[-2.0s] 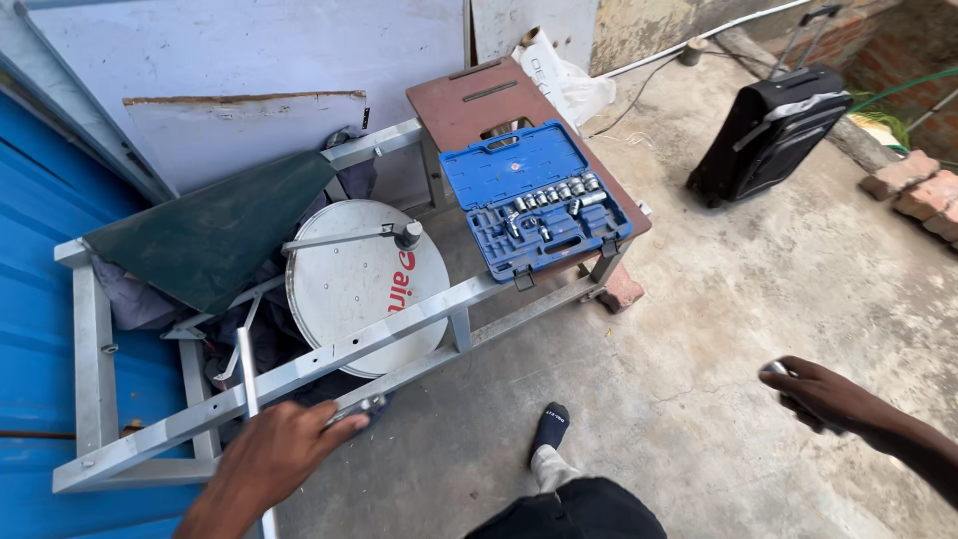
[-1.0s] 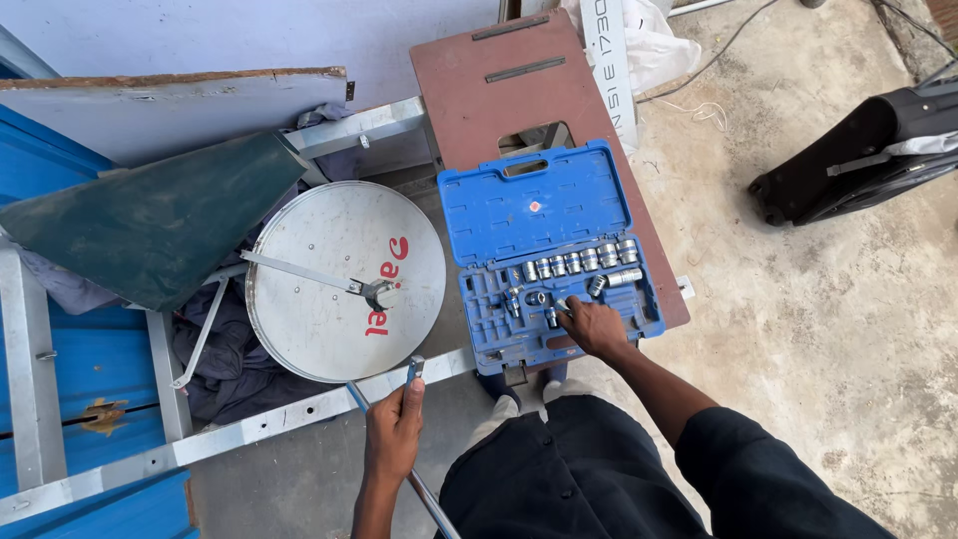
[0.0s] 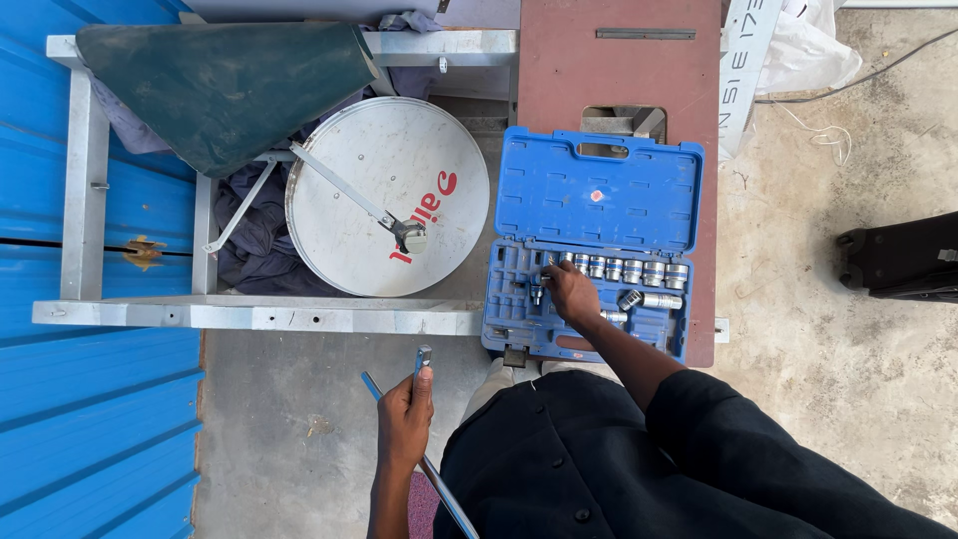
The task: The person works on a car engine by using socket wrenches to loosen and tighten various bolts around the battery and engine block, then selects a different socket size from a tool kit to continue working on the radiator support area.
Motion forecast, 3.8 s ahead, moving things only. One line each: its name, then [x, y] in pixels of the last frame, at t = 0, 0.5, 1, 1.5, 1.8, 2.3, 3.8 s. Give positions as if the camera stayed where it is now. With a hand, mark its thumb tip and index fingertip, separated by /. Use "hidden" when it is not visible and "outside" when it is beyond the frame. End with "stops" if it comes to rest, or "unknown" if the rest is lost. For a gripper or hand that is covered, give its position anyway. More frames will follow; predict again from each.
chrome T-handle wrench: [409, 437] [431, 395] [524, 354] [527, 351] [525, 355] [517, 357] [470, 361]
chrome socket with blue band: [548, 269] [561, 263] [571, 275] [586, 277] [577, 279] [578, 281] [607, 286]
left hand: [426, 371]/[427, 410] [471, 339]/[455, 363] [571, 292]/[562, 262] [578, 299]/[569, 265] [581, 303]/[568, 272] [567, 303]/[562, 273] [555, 306]/[534, 330]
right hand: [545, 283]/[545, 272] [560, 262]/[560, 258] [585, 284]/[601, 269] [595, 291]/[595, 270] [591, 293]/[598, 273] [583, 302]/[589, 272] [586, 310]/[583, 279]

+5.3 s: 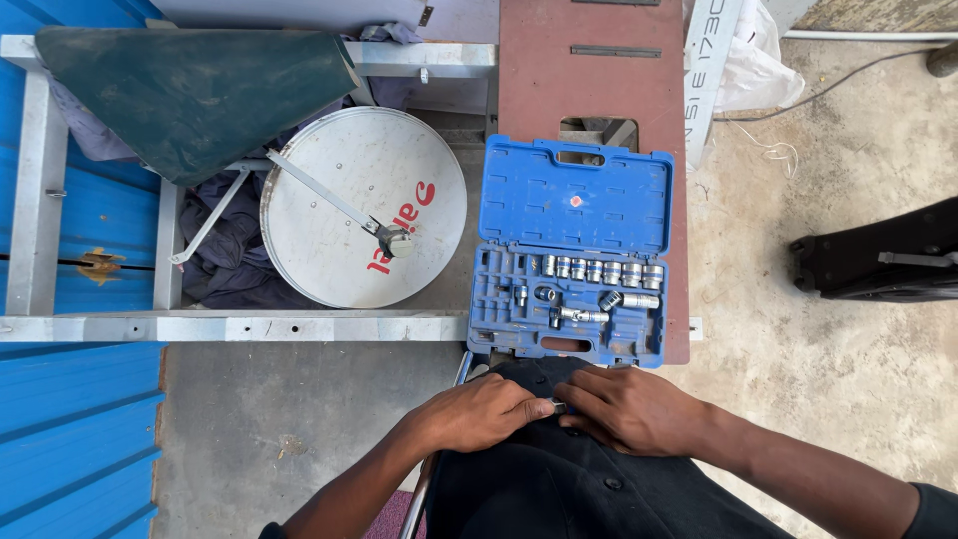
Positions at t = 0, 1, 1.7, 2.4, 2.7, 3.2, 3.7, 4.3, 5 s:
chrome T-handle wrench: [439, 427] [456, 434] [451, 407] [485, 403] [487, 431] [490, 449] [451, 350] [487, 336] [483, 357]
chrome universal joint adapter: [591, 317] [591, 317] [584, 316] [583, 378] [599, 436] [600, 452] [516, 298] [539, 285] [543, 312]
small chrome socket: [569, 313] [569, 313] [563, 310] [599, 379] hidden hidden hidden [562, 298] hidden
chrome socket with blue band: [566, 404] [586, 415] hidden hidden hidden hidden hidden hidden [585, 345]
left hand: [553, 406]/[504, 433] [558, 422]/[527, 448] [526, 359]/[497, 397] [590, 406]/[559, 409] [602, 464]/[542, 460] [585, 479]/[541, 477] [523, 304]/[498, 324] [534, 300]/[534, 303] [560, 329]/[548, 310]
right hand: [565, 429]/[563, 399] [565, 432]/[583, 423] [582, 326]/[581, 311] [586, 404]/[567, 373] [612, 466]/[617, 436] [625, 478]/[624, 447] [575, 300]/[577, 273] [562, 311]/[566, 292] [557, 302]/[544, 308]

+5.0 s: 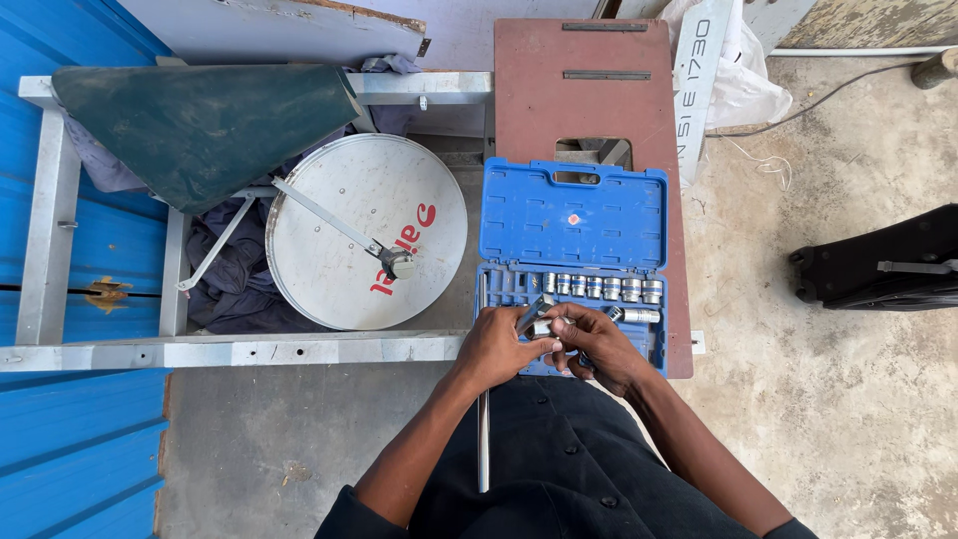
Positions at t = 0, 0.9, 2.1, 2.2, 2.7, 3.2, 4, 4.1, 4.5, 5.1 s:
chrome T-handle wrench: [485, 374] [465, 371] [452, 406] [452, 405] [454, 422] [456, 401] [450, 400] [448, 400] [450, 396] [440, 396]
chrome universal joint adapter: [542, 328] [616, 312] [619, 372] [621, 386] [608, 402] [597, 338] [565, 316] [564, 316] [564, 319] [559, 322]
chrome socket with blue band: [585, 359] [644, 351] hidden hidden hidden hidden [625, 333] [623, 316] stops
left hand: [559, 344]/[547, 325] [576, 342]/[541, 330] [585, 387]/[554, 396] [586, 396]/[552, 407] [583, 403]/[547, 418] [557, 360]/[567, 335] [532, 340]/[540, 317] stops
right hand: [556, 318]/[543, 323] [643, 314]/[623, 300] [625, 394]/[609, 355] [625, 405]/[609, 363] [610, 424]/[592, 379] [623, 352]/[612, 295] [632, 334]/[633, 288] [625, 326]/[635, 287] [621, 332]/[645, 302] [605, 335]/[610, 301]

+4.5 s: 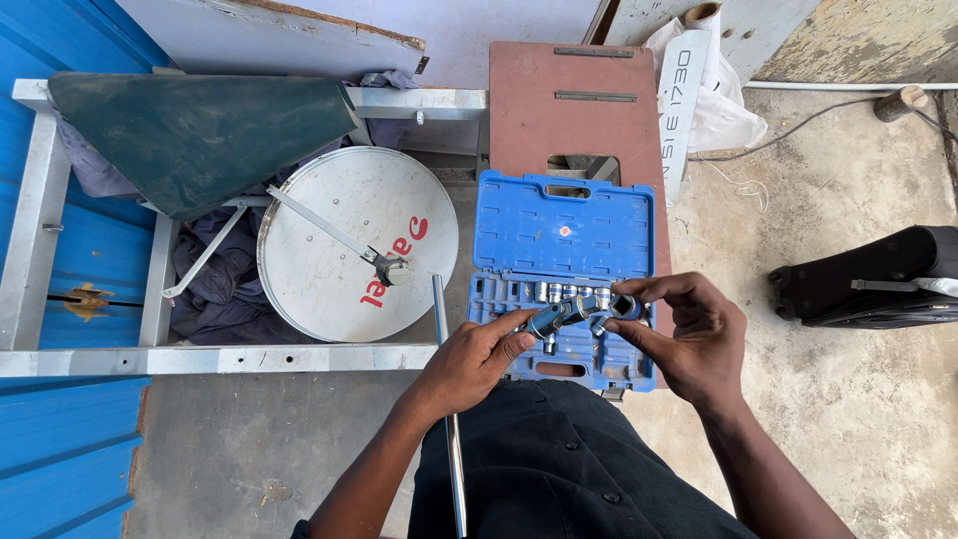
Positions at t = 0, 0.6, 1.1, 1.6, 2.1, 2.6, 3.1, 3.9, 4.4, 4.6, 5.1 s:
chrome T-handle wrench: [449, 392] [439, 392] [432, 394] [476, 400] [505, 415] [532, 426] [548, 437] [512, 430] [437, 488] [340, 535] outside
chrome universal joint adapter: [563, 314] [560, 316] [556, 319] [579, 304] [633, 330] [603, 309] [606, 330] [501, 287] [267, 514] outside outside
chrome socket with blue band: [624, 307] [620, 307] [609, 311] [619, 279] [650, 277] [639, 299] [623, 318] [482, 282] [231, 512] outside outside
left hand: [531, 341]/[535, 317] [528, 340]/[533, 317] [531, 345]/[522, 338] [562, 327]/[543, 367] [614, 363]/[594, 380] [598, 324]/[588, 373] [622, 375]/[602, 396] [469, 309]/[520, 341] outside/[251, 489] outside outside
right hand: [617, 326]/[641, 297] [602, 329]/[608, 296] [597, 334]/[592, 304] [626, 281]/[593, 277] [678, 259]/[636, 282] [629, 312]/[609, 286] [615, 325]/[599, 313] [529, 406]/[507, 329] [451, 507]/[471, 473] outside outside

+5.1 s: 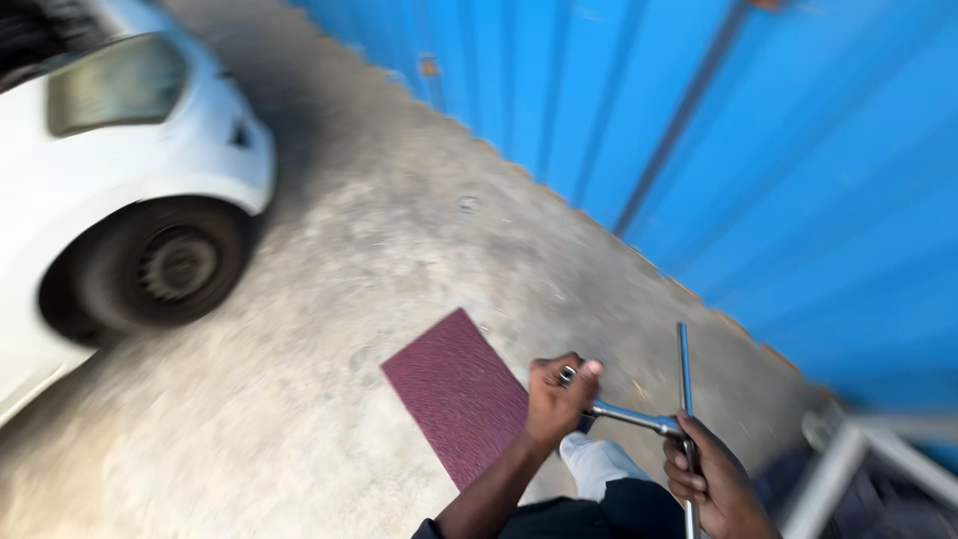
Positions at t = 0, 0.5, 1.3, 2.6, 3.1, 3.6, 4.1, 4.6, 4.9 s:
chrome T-handle wrench: [684, 428] [519, 146] outside outside outside outside outside outside outside
chrome universal joint adapter: [578, 392] [430, 169] [295, 19] outside outside outside outside outside outside
chrome socket with blue band: [567, 374] [411, 164] hidden hidden hidden hidden hidden outside outside
left hand: [596, 363]/[584, 394] [417, 143]/[436, 163] [275, 8]/[302, 28] outside outside outside outside outside outside
right hand: [684, 418]/[676, 439] [511, 152]/[517, 160] outside outside outside outside outside outside outside

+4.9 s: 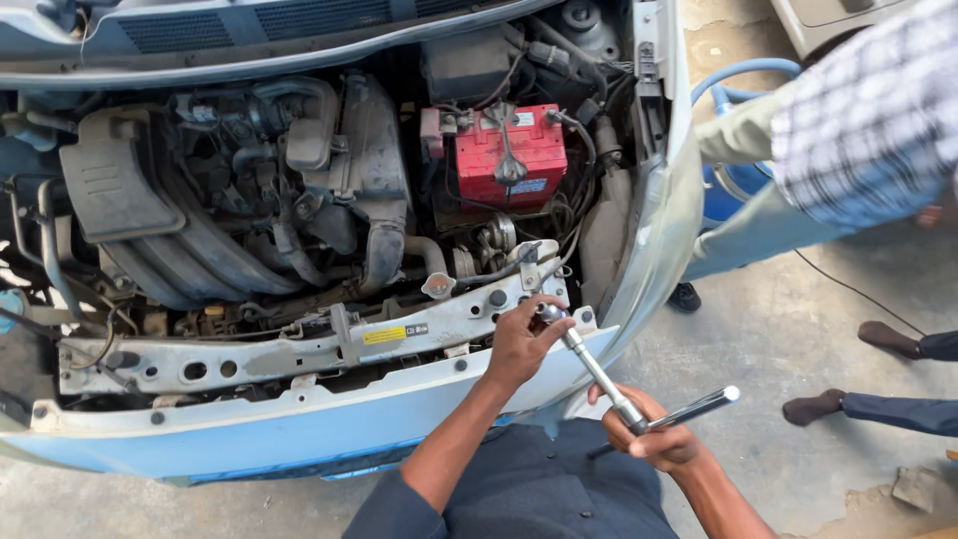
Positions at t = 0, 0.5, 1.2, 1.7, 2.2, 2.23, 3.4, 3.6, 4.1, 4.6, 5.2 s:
chrome T-handle wrench: [641, 425] [631, 360] [635, 321] [634, 323] [624, 333] [625, 330] [640, 264] [631, 240] [601, 205] [582, 192] [638, 261]
chrome universal joint adapter: [561, 322] [576, 298] [551, 277] [549, 280] hidden hidden [543, 280] stops
chrome socket with blue band: [545, 311] [550, 294] [538, 280] [536, 281] hidden hidden [534, 283] [533, 282] [536, 283] hidden hidden
left hand: [573, 322]/[564, 310] [564, 288]/[570, 295] [547, 286]/[561, 281] [532, 289]/[538, 292] [535, 259]/[546, 268] [535, 260]/[545, 268] [539, 306]/[536, 301] [542, 297]/[527, 286] [553, 289]/[531, 270] [553, 278]/[535, 266] [541, 291]/[533, 266]
right hand: [633, 444]/[592, 396] [621, 384]/[610, 345] [634, 329]/[602, 290] [627, 326]/[595, 291] [619, 336]/[583, 290] [620, 333]/[583, 288] [608, 267]/[613, 271] [602, 249]/[613, 249] [575, 219]/[599, 209] [565, 205]/[582, 197] [612, 247]/[632, 253]

